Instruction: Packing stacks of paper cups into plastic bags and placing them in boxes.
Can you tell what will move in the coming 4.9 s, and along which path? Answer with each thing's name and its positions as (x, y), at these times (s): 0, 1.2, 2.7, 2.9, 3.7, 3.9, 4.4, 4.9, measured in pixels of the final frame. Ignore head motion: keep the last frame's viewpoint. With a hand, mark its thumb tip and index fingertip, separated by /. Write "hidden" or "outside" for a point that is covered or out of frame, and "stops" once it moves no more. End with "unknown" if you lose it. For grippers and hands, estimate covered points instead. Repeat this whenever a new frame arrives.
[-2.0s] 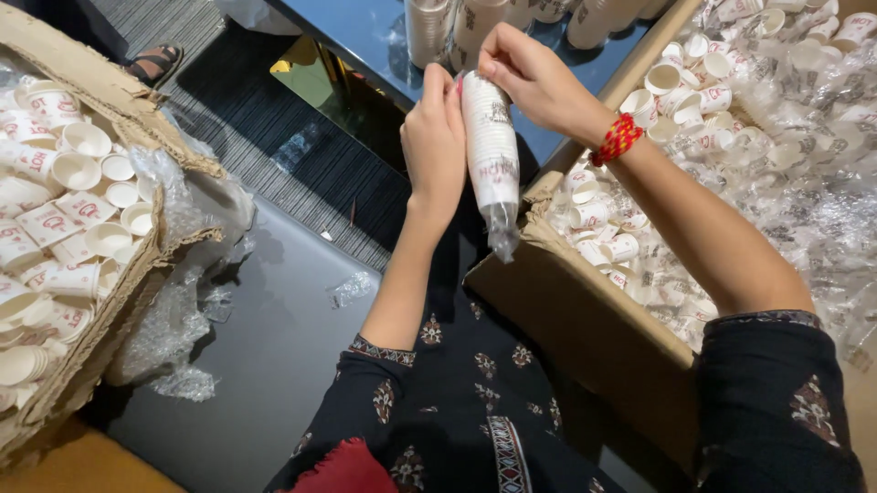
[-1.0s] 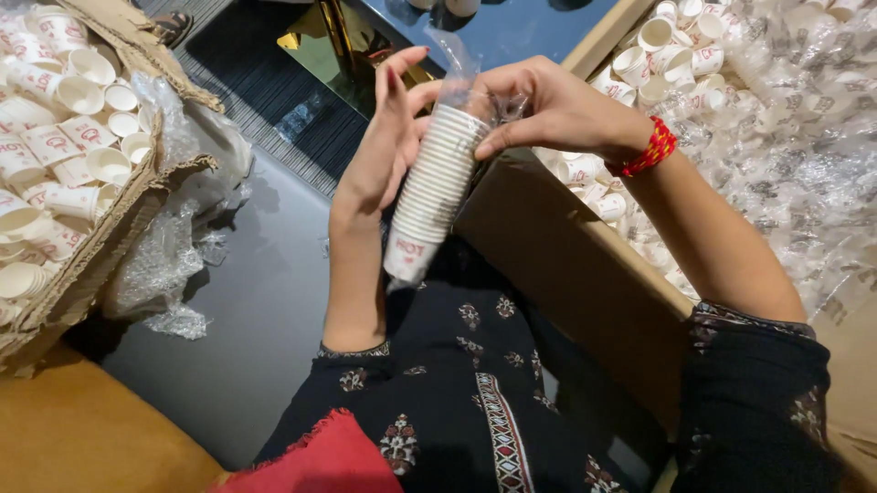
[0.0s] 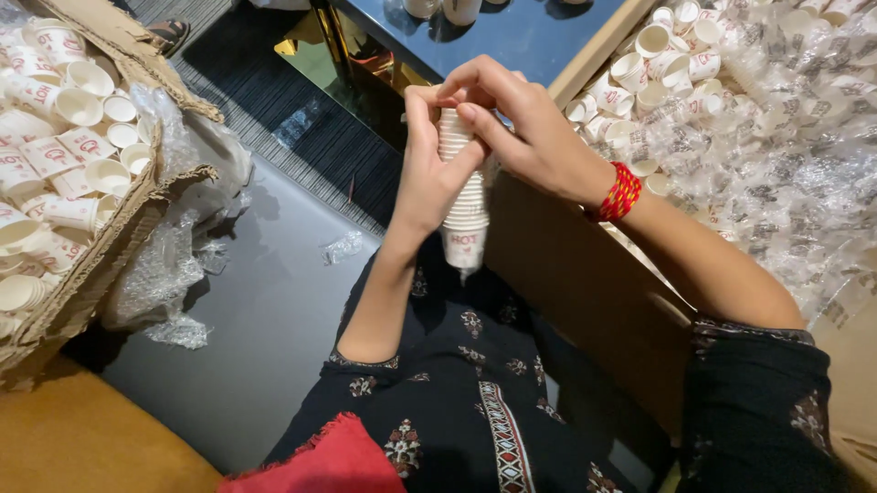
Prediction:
plastic-wrapped stack of paper cups: (463, 185) (467, 64) outside outside outside outside stops
left hand: (485, 138)/(458, 97) (482, 98)/(465, 71) outside outside outside outside (542, 61)/(543, 11) (637, 220)/(670, 181)
right hand: (459, 110)/(450, 91) (463, 118)/(490, 48) (463, 126)/(498, 35) (466, 126)/(499, 35) (477, 123)/(507, 37) (483, 114)/(515, 32) (628, 246)/(631, 209) (622, 284)/(611, 266)

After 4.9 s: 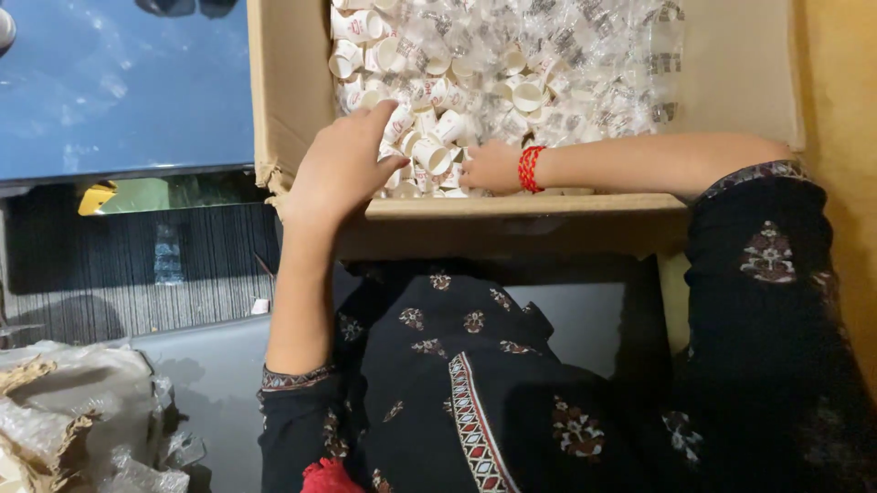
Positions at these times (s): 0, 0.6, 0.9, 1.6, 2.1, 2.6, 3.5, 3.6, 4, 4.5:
stack of white paper cups: hidden hidden hidden hidden hidden hidden (405, 152) (401, 149) (411, 143) (391, 119)
short stack of paper cups: hidden hidden hidden hidden hidden hidden (417, 111) (416, 110) (437, 102) (438, 103)
left hand: (407, 166)/(398, 111) (391, 162)/(370, 102) (372, 128)/(253, 26) (378, 148)/(353, 91) (376, 146)/(351, 94) (383, 143)/(361, 95) (395, 173)/(378, 80) (384, 163)/(379, 95) (382, 152)/(358, 116) (370, 130)/(334, 103)
right hand: (486, 184)/(467, 178) (438, 58)/(434, 56) (515, 136)/(512, 131) outside (341, 18)/outside (417, 165)/(396, 120) (401, 60)/(372, 95) (405, 67)/(372, 98) (409, 53)/(373, 92) (408, 122)/(401, 101)

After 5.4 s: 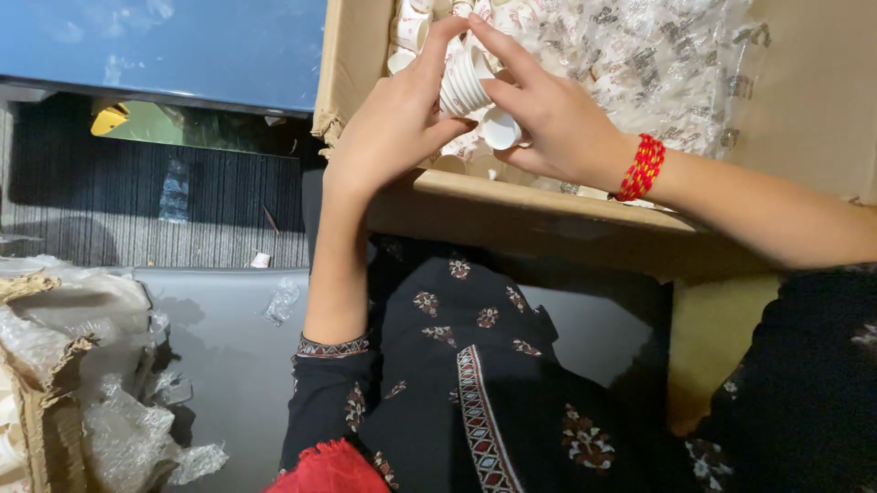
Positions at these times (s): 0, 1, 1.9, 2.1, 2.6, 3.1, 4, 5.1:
stack of white paper cups: (463, 82) (479, 79) (479, 84) (476, 84) (469, 87) (488, 72) (483, 78) (468, 78)
white paper cup with red print: hidden hidden hidden hidden hidden hidden (500, 16) outside
left hand: (471, 125)/(462, 20) (468, 124)/(474, 47) (470, 118)/(486, 22) (468, 122)/(475, 29) (456, 123)/(471, 31) (473, 125)/(496, 1) (474, 125)/(488, 10) (455, 134)/outside
right hand: (501, 140)/(484, 84) (491, 103)/outside (472, 103)/(461, 74) (487, 114)/(479, 83) (560, 25)/outside (518, 40)/(505, 9) (514, 29)/(500, 21) outside

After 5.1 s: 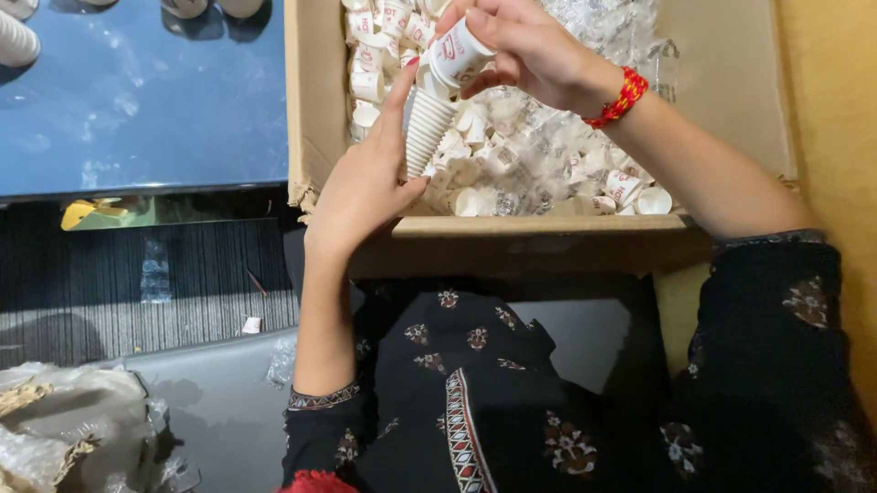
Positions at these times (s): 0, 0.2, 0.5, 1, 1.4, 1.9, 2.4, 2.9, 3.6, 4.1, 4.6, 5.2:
stack of white paper cups: (423, 130) (424, 132) (430, 135) (429, 141) (429, 150) (418, 135) (404, 122) (417, 128) (409, 128) (413, 130) (410, 128) (425, 137)
white paper cup with red print: (459, 52) (457, 77) (477, 75) (467, 114) (463, 105) (446, 49) hidden hidden hidden hidden hidden hidden
white paper cup with red print: hidden hidden hidden hidden hidden hidden hidden hidden hidden (457, 45) (446, 62) hidden
white paper cup with red print: hidden hidden hidden hidden hidden hidden hidden hidden hidden (485, 101) (486, 114) (499, 148)
left hand: (421, 180)/(404, 64) (421, 180)/(404, 62) (423, 182)/(419, 71) (424, 185)/(423, 90) (424, 191)/(422, 89) (418, 183)/(403, 80) (429, 167)/(376, 54) (431, 169)/(406, 66) (423, 171)/(396, 69) (416, 176)/(401, 75) (412, 176)/(403, 77) (410, 182)/(419, 77)
right hand: (471, 21)/(442, 37) (473, 57)/(426, 49) (497, 51)/(431, 33) (478, 106)/(422, 54) (484, 84)/(415, 47) (461, 65)/(418, 21) (420, 145)/(394, 68) (440, 43)/(424, 13) (447, 171)/(436, 162) (475, 74)/(467, 80) (468, 85)/(455, 93) (474, 136)/(473, 149)

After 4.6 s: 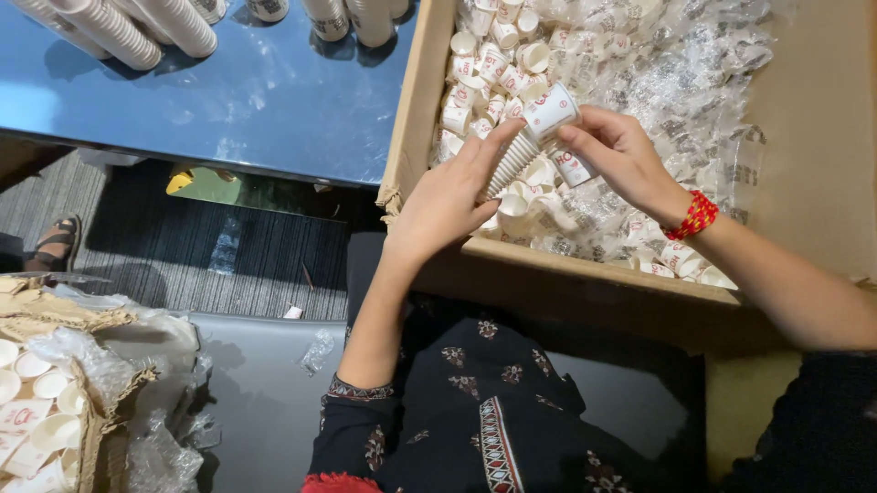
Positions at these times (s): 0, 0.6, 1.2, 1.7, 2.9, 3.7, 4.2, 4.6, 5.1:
stack of white paper cups: (507, 162) (521, 172) (517, 164) (515, 168) (511, 151) (373, 116) (281, 101) (283, 107) (282, 122)
white paper cup with red print: (575, 163) (579, 196) (555, 125) hidden hidden hidden hidden hidden hidden
left hand: (495, 205)/(515, 117) (493, 209)/(533, 119) (494, 207)/(523, 115) (494, 211)/(531, 119) (496, 197)/(501, 96) (330, 88)/(325, 66) (312, 82)/(281, 83) (314, 90)/(282, 91) (333, 178)/(254, 180)
right hand: (566, 134)/(550, 139) (558, 180)/(552, 192) (576, 149)/(561, 134) (569, 172)/(543, 157) (550, 154)/(561, 99) (441, 165)/(442, 102) (393, 114)/(386, 71) (505, 197)/(495, 168) (490, 181)/(507, 182)

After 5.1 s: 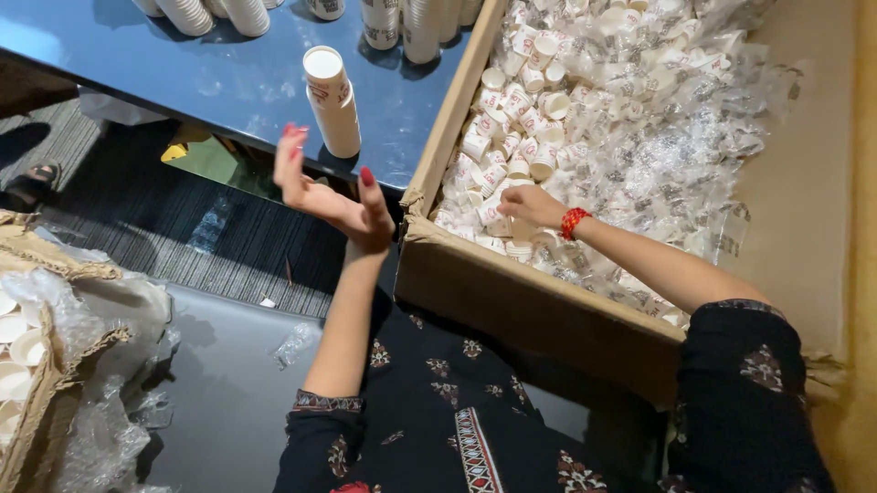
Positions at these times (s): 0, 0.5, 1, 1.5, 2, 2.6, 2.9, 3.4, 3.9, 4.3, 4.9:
white paper cup with red print: (499, 208) (476, 160) (439, 177) (323, 63) (333, 60) (333, 60) (333, 60) (333, 60) (333, 60) hidden hidden
white paper cup with red print: hidden hidden hidden hidden hidden hidden (502, 155) (491, 147) (432, 81) (315, 42) (324, 53)
left hand: (375, 158)/(306, 142) (471, 154)/(454, 117) (470, 177)/(438, 134) (352, 54)/(324, 40) (520, 170)/(520, 114) (512, 224)/(521, 144) (511, 174)/(516, 125) (499, 156)/(497, 125) (444, 98)/(402, 55) (333, 36)/(309, 22) (515, 223)/(514, 195)
right hand: (498, 205)/(513, 209) (493, 165)/(491, 173) (474, 179)/(462, 180) (438, 266)/(435, 263) (496, 198)/(486, 182) (505, 161)/(495, 163) (503, 128)/(485, 143) (501, 129)/(487, 136) (495, 182)/(495, 183) (523, 184)/(521, 171) (529, 190)/(533, 189)

